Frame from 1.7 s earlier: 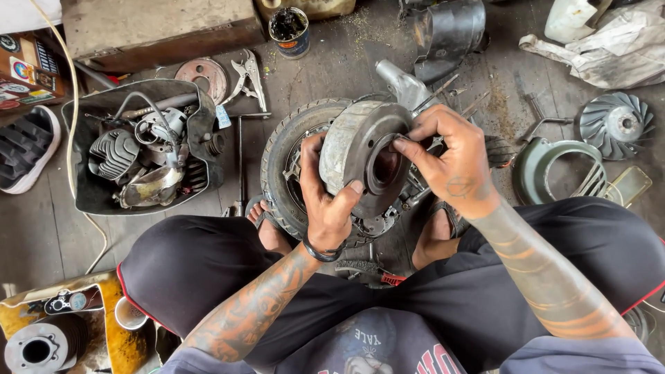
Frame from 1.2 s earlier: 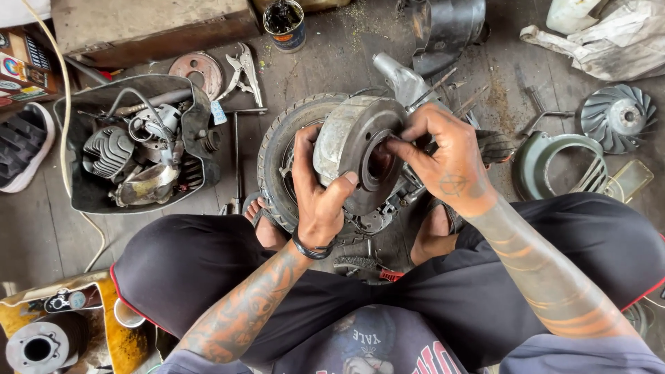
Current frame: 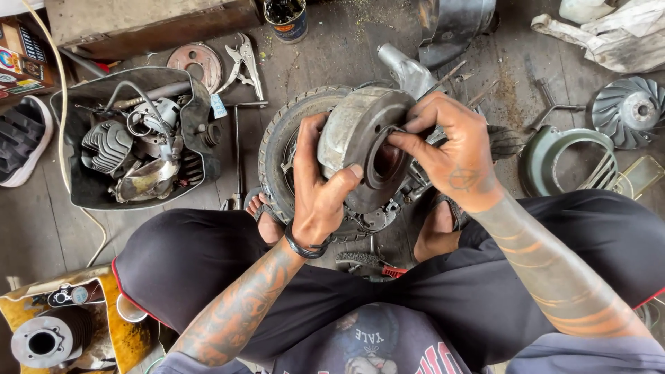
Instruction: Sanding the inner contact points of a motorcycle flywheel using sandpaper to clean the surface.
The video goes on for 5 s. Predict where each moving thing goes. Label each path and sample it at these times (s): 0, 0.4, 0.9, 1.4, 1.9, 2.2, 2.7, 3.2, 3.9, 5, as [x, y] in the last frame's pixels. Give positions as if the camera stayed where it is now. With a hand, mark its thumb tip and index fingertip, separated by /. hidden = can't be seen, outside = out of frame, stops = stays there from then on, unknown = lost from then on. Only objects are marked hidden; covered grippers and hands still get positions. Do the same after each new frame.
small folded piece of sandpaper: [396, 131] [397, 135] [383, 131] [393, 123] [378, 132] [383, 125] [377, 134] [380, 130] [369, 138] [377, 129]
left hand: [363, 178]/[346, 119] [368, 180]/[350, 122] [342, 171]/[334, 116] [341, 173]/[331, 117] [340, 172]/[332, 115] [341, 172]/[336, 116] [341, 175]/[334, 110] [338, 172]/[337, 110] stops
right hand: [386, 136]/[406, 132] [382, 144]/[406, 136] [374, 137]/[396, 130] [387, 135]/[417, 127] [367, 148]/[398, 137] [373, 137]/[407, 126] [367, 149]/[403, 125] [370, 143]/[400, 118] [371, 143]/[398, 135] [376, 139]/[406, 130]

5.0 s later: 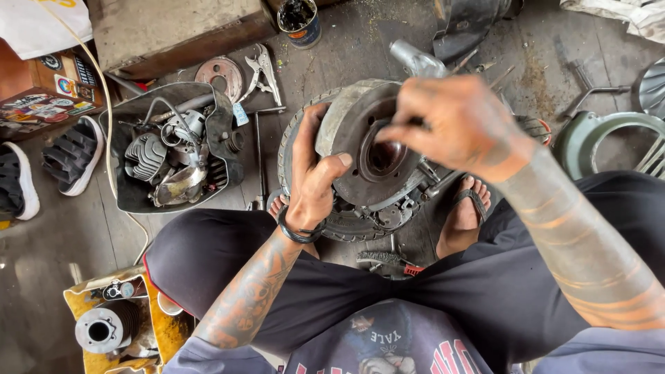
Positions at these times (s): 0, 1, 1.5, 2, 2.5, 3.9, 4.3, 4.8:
round metal flywheel: [370, 142] [368, 137] [369, 141] [369, 142] [369, 140] [373, 138] [373, 137] [378, 131]
small folded piece of sandpaper: [382, 126] [387, 111] [392, 116] [373, 133] [380, 123] [386, 121] [386, 116] [411, 104]
left hand: [341, 166]/[344, 107] [334, 161]/[331, 101] [341, 167]/[336, 109] [339, 165]/[341, 105] [338, 166]/[336, 103] [344, 162]/[343, 105] [343, 159]/[345, 104] [345, 157]/[348, 102]
right hand: [381, 136]/[411, 126] [387, 121]/[418, 111] [396, 124]/[426, 114] [377, 134]/[407, 124] [381, 130]/[416, 120] [388, 126]/[418, 124] [389, 121]/[422, 119] [406, 111]/[441, 108]

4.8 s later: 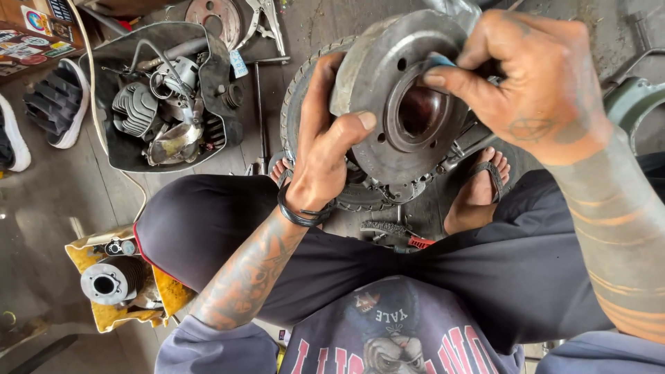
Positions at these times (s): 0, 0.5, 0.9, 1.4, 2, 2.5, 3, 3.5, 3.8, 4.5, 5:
round metal flywheel: [402, 96] [408, 99] [406, 100] [400, 109] [382, 208] [353, 208] [352, 155] [350, 129] [358, 124] [357, 137] [340, 148]
small folded piece of sandpaper: [439, 63] [451, 67] [430, 72] outside outside outside [403, 152] [427, 93] [423, 107] [424, 94] [404, 127]
left hand: [361, 127]/[366, 58] [373, 130]/[371, 59] [371, 131]/[373, 61] [330, 112]/[359, 64] [290, 195]/[355, 130] [274, 232]/[314, 129] [323, 168]/[327, 104] [338, 172]/[317, 87] [345, 198]/[307, 102] [357, 229]/[301, 136] [317, 217]/[274, 128]
right hand: [432, 72]/[476, 69] [442, 79]/[486, 77] [428, 84]/[470, 80] outside outside outside [400, 163]/[428, 167] [417, 101]/[443, 110] [412, 107]/[443, 128] [410, 99]/[429, 9] [390, 136]/[418, 3]

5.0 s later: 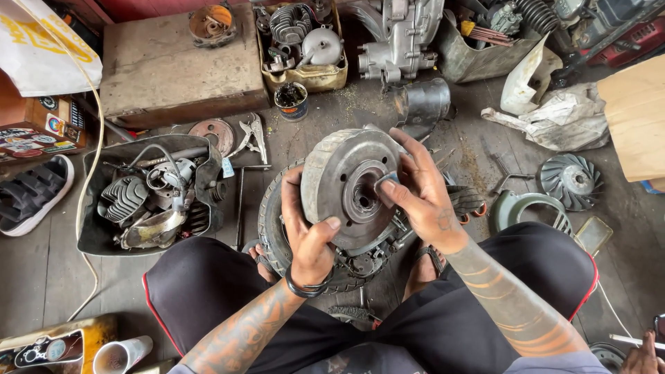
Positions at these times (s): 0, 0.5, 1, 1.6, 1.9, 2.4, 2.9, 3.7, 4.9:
round metal flywheel: [353, 189] [367, 189] [364, 189] [365, 190] [361, 191] [366, 194] [364, 193] [382, 194] [380, 196]
small folded piece of sandpaper: [387, 182] [399, 166] [399, 172] [400, 176] [390, 184] [394, 176] [394, 185] [408, 169] [402, 177]
left hand: [343, 224]/[316, 175] [368, 230]/[340, 183] [366, 229]/[338, 181] [367, 226]/[338, 182] [362, 228]/[333, 181] [375, 239]/[344, 190] [367, 235]/[342, 180] [386, 239]/[356, 184] [380, 212]/[355, 182]
right hand: [381, 184]/[391, 126] [392, 167]/[398, 138] [390, 170]/[398, 170] [396, 174]/[401, 173] [392, 190]/[398, 178] [389, 181]/[391, 150] [393, 189]/[391, 149] [403, 168]/[406, 150] [392, 177]/[399, 161]

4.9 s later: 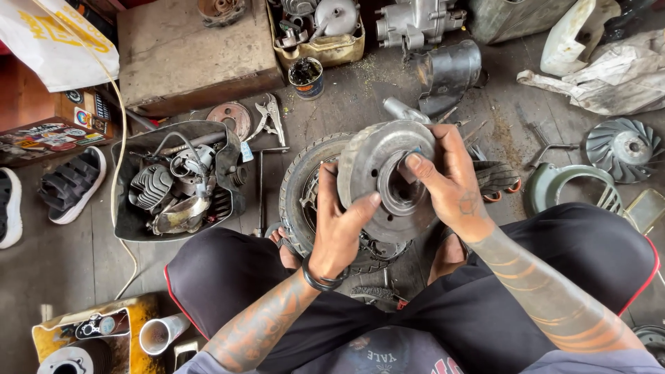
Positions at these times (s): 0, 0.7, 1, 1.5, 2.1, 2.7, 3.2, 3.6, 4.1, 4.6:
round metal flywheel: [389, 180] [391, 183] [384, 186] [388, 188] [384, 183] [371, 183] [367, 189] [352, 195] [336, 176] [362, 175]
small folded piece of sandpaper: [414, 157] [412, 163] [407, 168] [413, 168] [411, 169] [421, 176] [459, 168] [537, 122] [456, 153] [394, 175]
left hand: [387, 199]/[361, 165] [388, 203]/[357, 162] [381, 202]/[353, 168] [391, 207]/[351, 162] [382, 192]/[333, 158] [339, 193]/[333, 168] [342, 205]/[333, 169] [307, 223]/[308, 182] [321, 204]/[310, 162] [365, 201]/[343, 167]
right hand: [402, 158]/[411, 139] [401, 163]/[416, 147] [399, 171]/[412, 156] [401, 165]/[415, 149] [399, 165]/[408, 150] [408, 182]/[426, 157] [464, 146]/[469, 136] [541, 132]/[560, 93] [457, 155]/[454, 136] [381, 177]/[392, 168]

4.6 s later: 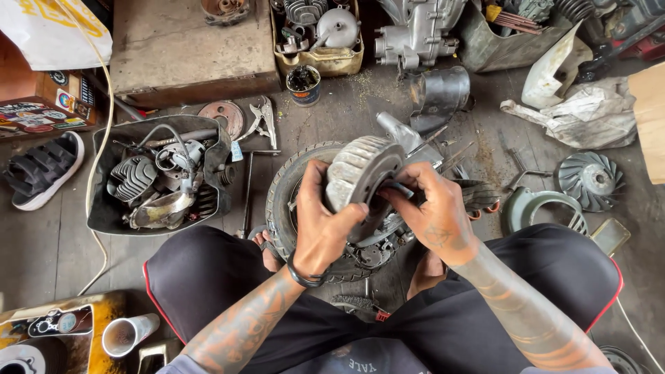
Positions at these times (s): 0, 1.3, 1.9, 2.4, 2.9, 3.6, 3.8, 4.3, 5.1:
round metal flywheel: [365, 187] [357, 178] [348, 178] [357, 187] [361, 190] [367, 193] [368, 195] [368, 194] [363, 189]
small folded piece of sandpaper: [395, 189] [380, 183] [418, 153] [396, 192] [405, 198] [398, 211] [398, 213] [397, 218] [401, 220]
left hand: [368, 212]/[346, 178] [334, 195]/[318, 171] [339, 205]/[318, 170] [350, 215]/[332, 179] [356, 215]/[338, 181] [361, 220]/[344, 186] stops
right hand: [381, 189]/[394, 182] [390, 186]/[380, 183] [430, 170]/[415, 160] [402, 206]/[386, 197] [410, 208]/[402, 205] [413, 216]/[399, 212] [409, 217]/[398, 208] [411, 208]/[396, 214] [411, 204]/[401, 205]

